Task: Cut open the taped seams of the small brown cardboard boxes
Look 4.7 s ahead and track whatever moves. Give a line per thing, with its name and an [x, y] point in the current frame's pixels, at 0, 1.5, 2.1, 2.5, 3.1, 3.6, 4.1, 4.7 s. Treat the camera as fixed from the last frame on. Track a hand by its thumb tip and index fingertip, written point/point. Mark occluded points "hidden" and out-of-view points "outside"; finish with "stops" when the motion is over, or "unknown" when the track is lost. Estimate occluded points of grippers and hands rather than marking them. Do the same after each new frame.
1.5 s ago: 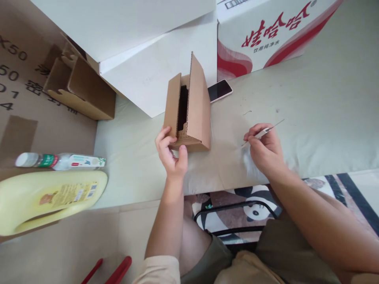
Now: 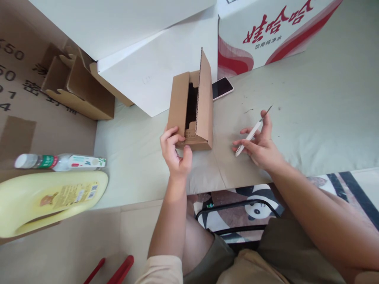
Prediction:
white utility knife: [253, 132] [242, 131] [242, 132] [243, 131] [247, 133] [251, 137] [230, 130] [195, 156]
left hand: [186, 146]/[184, 140] [186, 146]/[184, 140] [186, 146]/[184, 140] [186, 146]/[184, 141] [186, 146]/[185, 140] [186, 145]/[184, 140] [186, 146]/[183, 138] [189, 164]/[189, 136]
right hand: [239, 141]/[260, 110] [247, 134]/[248, 132] [247, 134]/[247, 133] [248, 132]/[250, 133] [251, 133]/[252, 134] [259, 130]/[263, 130] [241, 141]/[245, 140] [209, 167]/[212, 161]

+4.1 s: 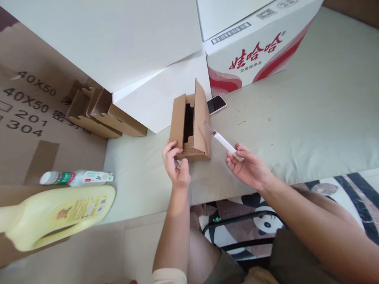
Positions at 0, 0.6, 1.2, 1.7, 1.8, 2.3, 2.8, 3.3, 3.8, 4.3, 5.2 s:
small brown cardboard box: [191, 125] [191, 129] [198, 124] [202, 123] [203, 123] [201, 123] [195, 127] [198, 122] [192, 129] [189, 129] [190, 137]
white utility knife: [224, 142] [193, 167] [189, 174] [196, 177] [197, 176] [192, 172] [186, 169] [273, 143] [259, 150] [258, 133] [230, 179]
left hand: [185, 159]/[182, 152] [187, 174]/[186, 150] [197, 168]/[199, 153] [209, 175]/[209, 156] [209, 173]/[209, 159] [203, 171]/[205, 167] [189, 173]/[202, 164] [200, 168]/[199, 176] [200, 168]/[197, 166] [197, 159]/[195, 149] unknown
right hand: [233, 151]/[238, 150] [205, 177]/[208, 171] [205, 178]/[198, 162] [201, 182]/[200, 179] [199, 187]/[196, 176] [201, 174]/[200, 174] [196, 182]/[199, 186] [236, 146]/[241, 150] [224, 153]/[225, 151] [231, 145]/[225, 147] [211, 201]/[205, 196]

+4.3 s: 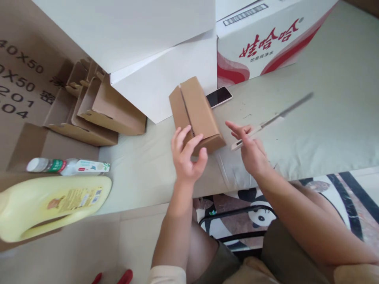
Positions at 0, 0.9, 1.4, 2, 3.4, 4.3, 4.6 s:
small brown cardboard box: [196, 117] [200, 123] [192, 148] [186, 135] [209, 125] [181, 123] [212, 121]
white utility knife: [269, 123] [245, 169] [260, 118] [249, 124] [276, 116] [248, 126] [258, 120]
right hand: [240, 135]/[232, 139] [222, 191]/[214, 186] [260, 132]/[246, 141] [251, 137]/[246, 153] [262, 130]/[253, 133] [242, 142]/[238, 142] [255, 135]/[253, 120]

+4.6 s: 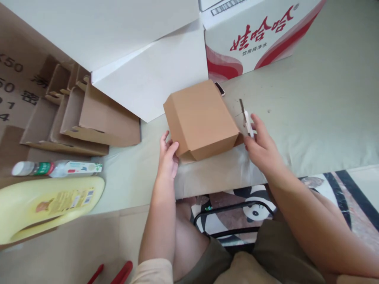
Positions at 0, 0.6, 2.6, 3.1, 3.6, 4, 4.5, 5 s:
small brown cardboard box: [201, 121] [191, 131] hidden [220, 180] [206, 165] [211, 136] outside hidden
left hand: [176, 141]/[171, 132] [161, 140]/[166, 140] unknown
right hand: [245, 136]/[243, 120] [230, 150]/[224, 133] unknown

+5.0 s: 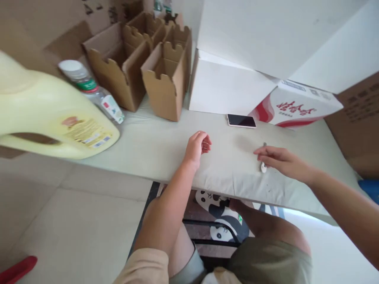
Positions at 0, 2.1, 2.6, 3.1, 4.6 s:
white utility knife: [264, 160] [264, 160] [264, 160] [262, 152] [256, 155]
small brown cardboard box: [164, 81] [221, 136] [214, 156] [205, 157] [197, 142]
left hand: [206, 133]/[207, 138] [212, 129]/[212, 131] [221, 138]/[221, 146] [219, 137]/[221, 143] [210, 128]/[211, 131]
right hand: [256, 156]/[253, 156] [253, 164]/[259, 144] [263, 164]/[259, 144] [263, 160]/[261, 155] [258, 162]/[251, 154]

